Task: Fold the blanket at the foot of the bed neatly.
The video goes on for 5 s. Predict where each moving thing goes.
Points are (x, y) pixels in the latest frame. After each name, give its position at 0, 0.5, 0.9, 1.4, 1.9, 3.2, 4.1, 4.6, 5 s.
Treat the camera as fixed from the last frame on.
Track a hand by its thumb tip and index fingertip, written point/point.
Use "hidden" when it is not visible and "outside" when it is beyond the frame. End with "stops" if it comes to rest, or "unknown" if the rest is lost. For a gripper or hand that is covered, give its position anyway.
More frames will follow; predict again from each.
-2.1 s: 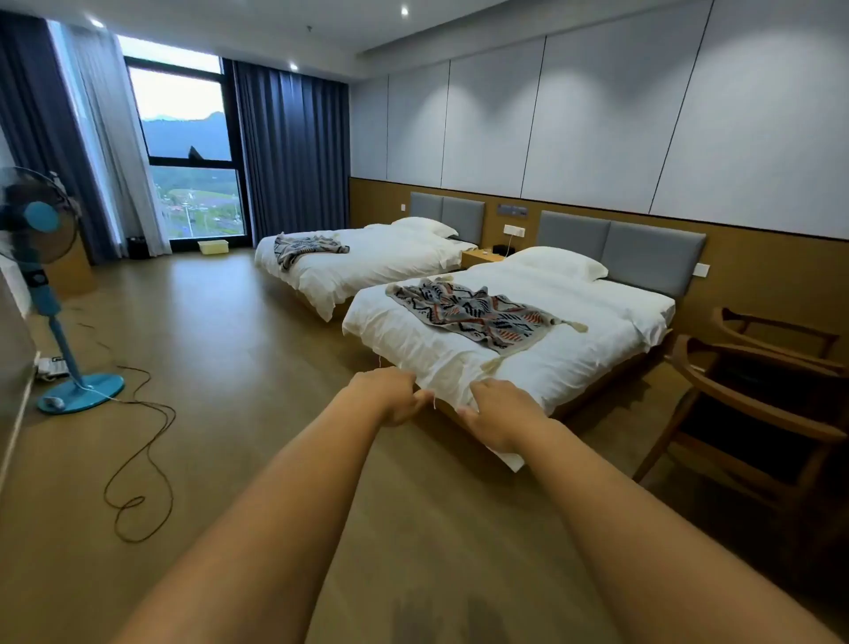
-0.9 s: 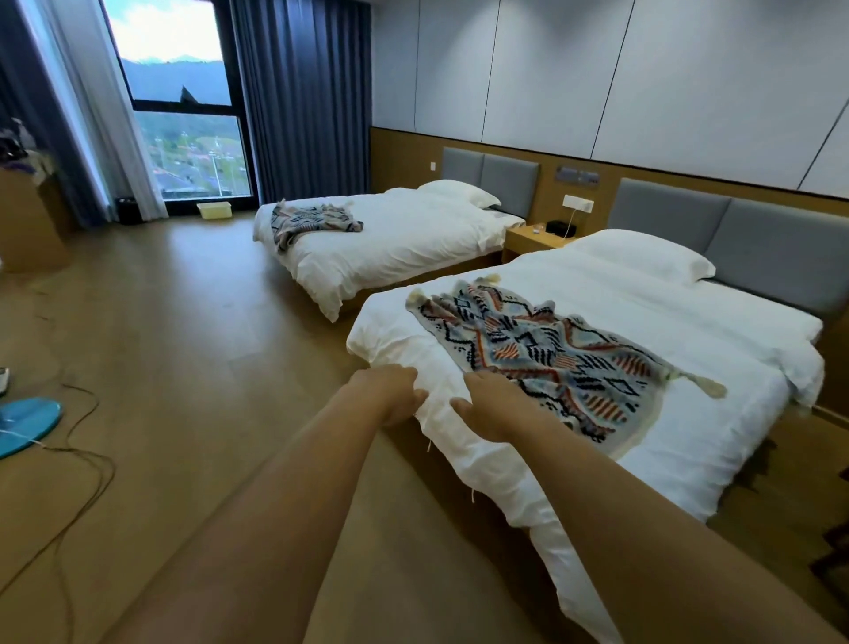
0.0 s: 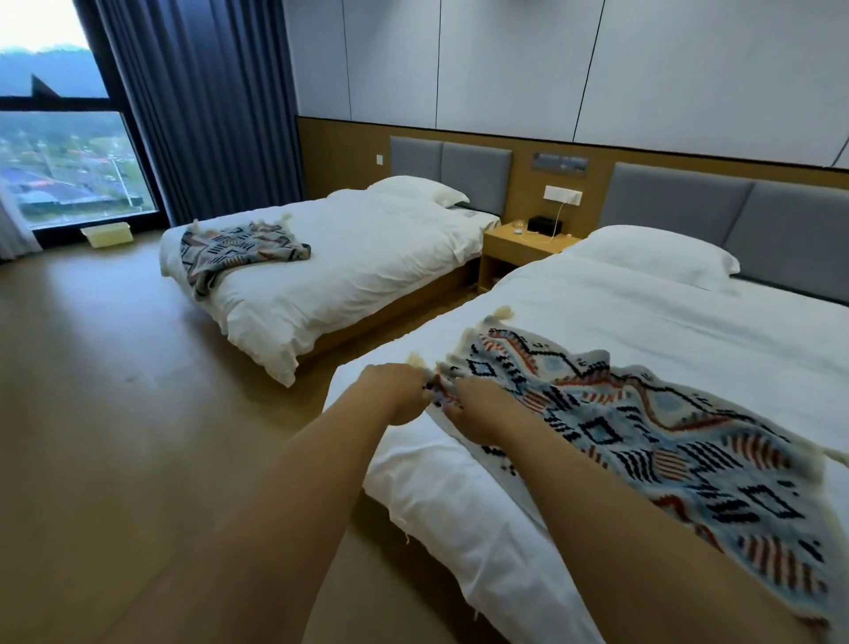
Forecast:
patterned knit blanket with tassels: (637, 451) (637, 451) (637, 451) (637, 451) (637, 451) (558, 443) (541, 409) (564, 421) (569, 409)
left hand: (430, 387)/(424, 375) (417, 284)/(416, 280) (396, 259)/(402, 257) (424, 258)/(434, 258) (457, 280)/(471, 283) (495, 297)/(496, 300) (496, 289)/(510, 286) (446, 323)/(459, 328) (432, 342)/(438, 350)
right hand: (443, 402)/(451, 385) (421, 307)/(435, 306) (403, 279)/(420, 281) (433, 276)/(448, 282) (459, 286)/(468, 292) (488, 306)/(494, 309) (489, 290)/(496, 292) (433, 329)/(442, 336) (409, 355)/(419, 362)

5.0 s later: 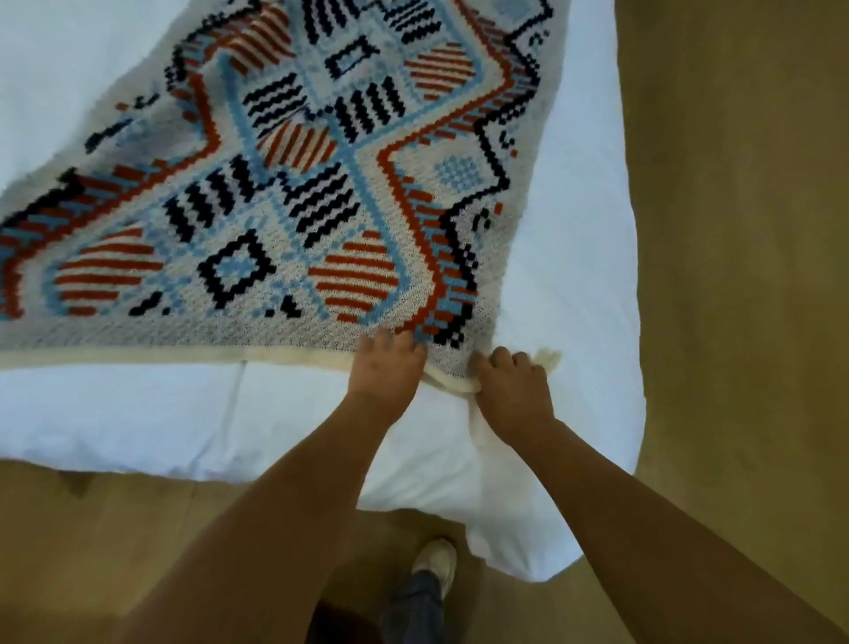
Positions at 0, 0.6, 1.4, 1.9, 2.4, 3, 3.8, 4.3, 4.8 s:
patterned knit blanket with tassels: (305, 166) (318, 192) (326, 130) (326, 130) (326, 130) (326, 130) (326, 130) (326, 130) (370, 139)
left hand: (405, 360)/(416, 334) (430, 481)/(449, 433) (643, 339)/(618, 313) (730, 135)/(685, 122) outside outside outside outside outside
right hand: (489, 378)/(482, 350) (538, 498)/(528, 484) (709, 394)/(695, 369) (847, 148)/(826, 145) outside outside outside outside outside

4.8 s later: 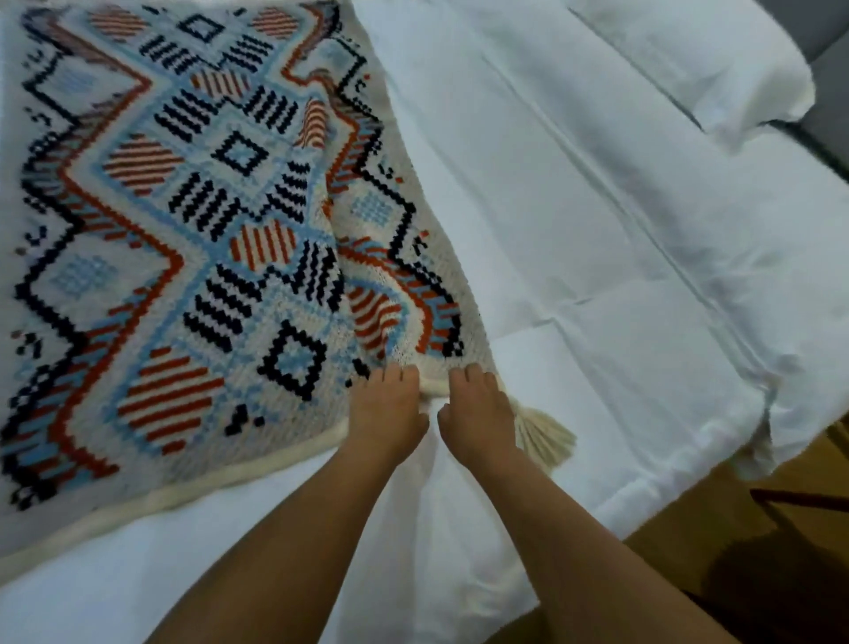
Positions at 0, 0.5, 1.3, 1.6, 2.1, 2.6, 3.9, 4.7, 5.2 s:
patterned knit blanket with tassels: (245, 199) (230, 202) (266, 237) (244, 216) (279, 193) (290, 194) (264, 184) (256, 143) (266, 147)
left hand: (421, 402)/(410, 372) (413, 379)/(416, 365) (515, 385)/(523, 372) (464, 403)/(475, 378) (165, 507)/(156, 459) (37, 593)/(61, 575) outside outside outside
right hand: (451, 401)/(451, 380) (477, 387)/(465, 367) (570, 385)/(570, 359) (538, 378)/(530, 362) (238, 483)/(225, 463) (110, 533)/(113, 513) (36, 307)/(82, 321) (5, 12)/outside outside

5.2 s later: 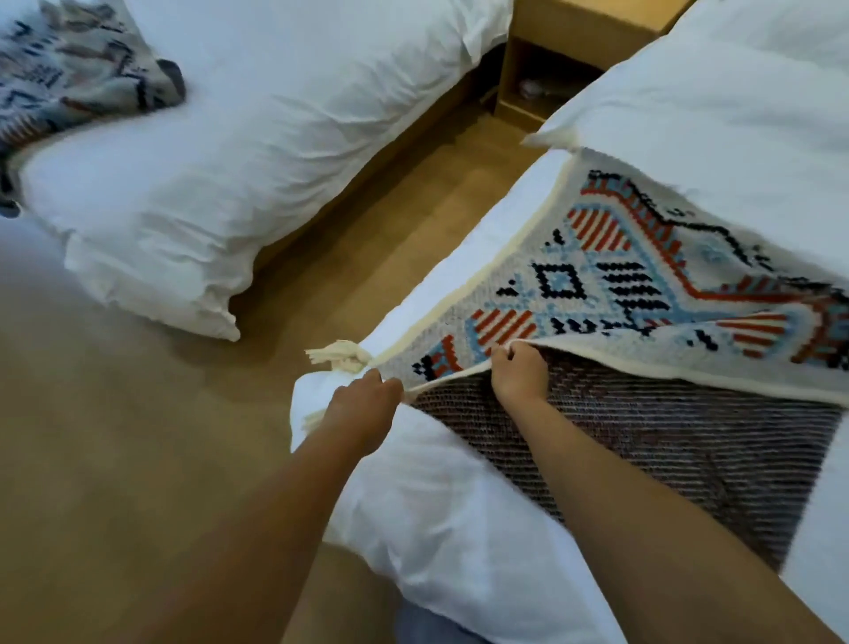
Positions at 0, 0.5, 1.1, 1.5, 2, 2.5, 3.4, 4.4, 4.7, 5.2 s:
patterned knit blanket with tassels: (637, 359) (567, 318) (580, 328) (595, 313) (600, 279) (631, 321) (652, 271) (651, 202) (644, 213) (628, 225)
left hand: (383, 396)/(390, 391) (353, 354)/(368, 355) (424, 332)/(429, 318) (525, 272)/(529, 271) (613, 243)/(618, 248) (736, 290)/(732, 294) (670, 200)/(694, 182) (577, 148)/(567, 144) (568, 152)/(579, 156) (569, 154)/(602, 151)
right hand: (499, 345)/(506, 368) (439, 317)/(437, 337) (473, 312)/(461, 329) (544, 298)/(532, 307) (626, 298)/(611, 292) (728, 339)/(721, 355) (630, 192)/(641, 195) (558, 166)/(563, 174) (550, 179)/(564, 178) (560, 178)/(564, 184)

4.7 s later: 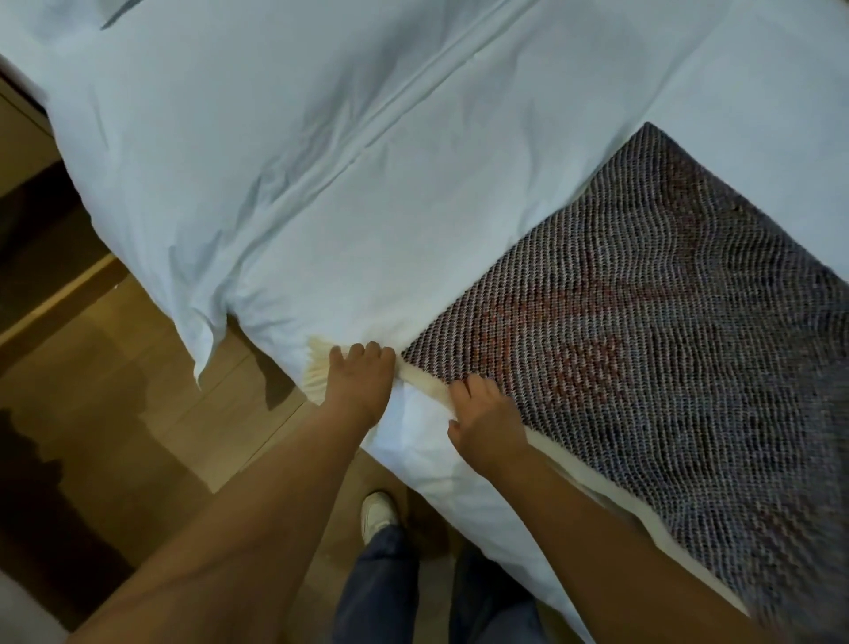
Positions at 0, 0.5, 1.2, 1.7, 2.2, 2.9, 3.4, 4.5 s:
patterned knit blanket with tassels: (663, 352) (675, 380) (705, 385) (700, 392) (728, 407) (791, 444) (776, 440) (655, 365)
left hand: (377, 375)/(381, 353) (403, 383)/(414, 330) (548, 481)/(554, 470) (638, 534)/(645, 522) (709, 623)/(701, 578) outside outside (629, 422)/(629, 421)
right hand: (461, 432)/(461, 405) (471, 419)/(471, 408) (618, 538)/(612, 527) (711, 633)/(718, 613) (765, 641)/outside outside outside (754, 278)/(756, 285)

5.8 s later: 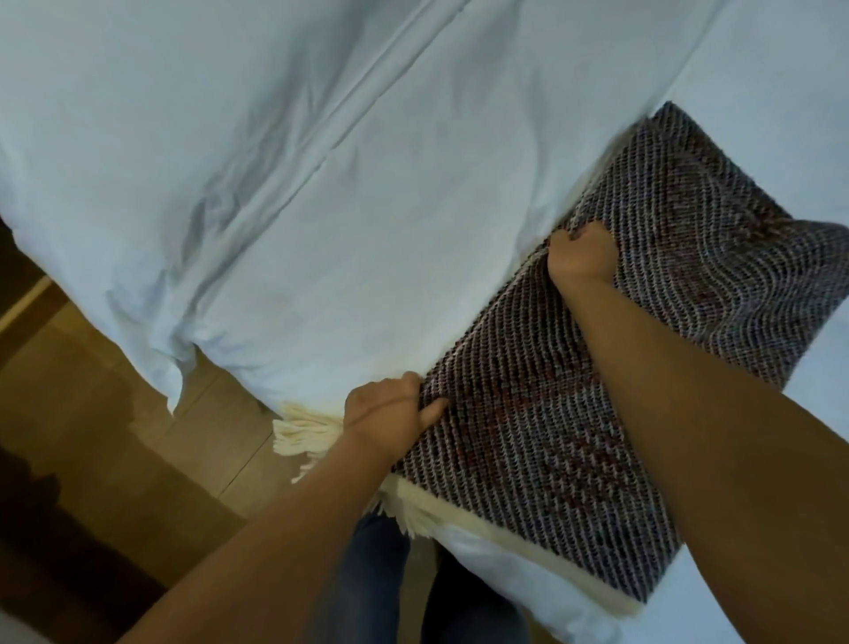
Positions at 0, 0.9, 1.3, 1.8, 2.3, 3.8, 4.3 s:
patterned knit blanket with tassels: (604, 352) (650, 320) (651, 316) (660, 329) (643, 321) (590, 472) (581, 479)
left hand: (447, 390)/(413, 386) (673, 125)/(653, 135) (655, 130)/(637, 133) (725, 237)/(721, 190) (735, 209)/(731, 152) (412, 494)/(448, 481) (533, 488)/(541, 434)
right hand: (564, 227)/(574, 235) (684, 174)/(700, 193) (710, 157)/(728, 191) (806, 229)/(812, 272) (768, 242)/(805, 244) (629, 623)/(646, 598) (626, 556)/(645, 533)

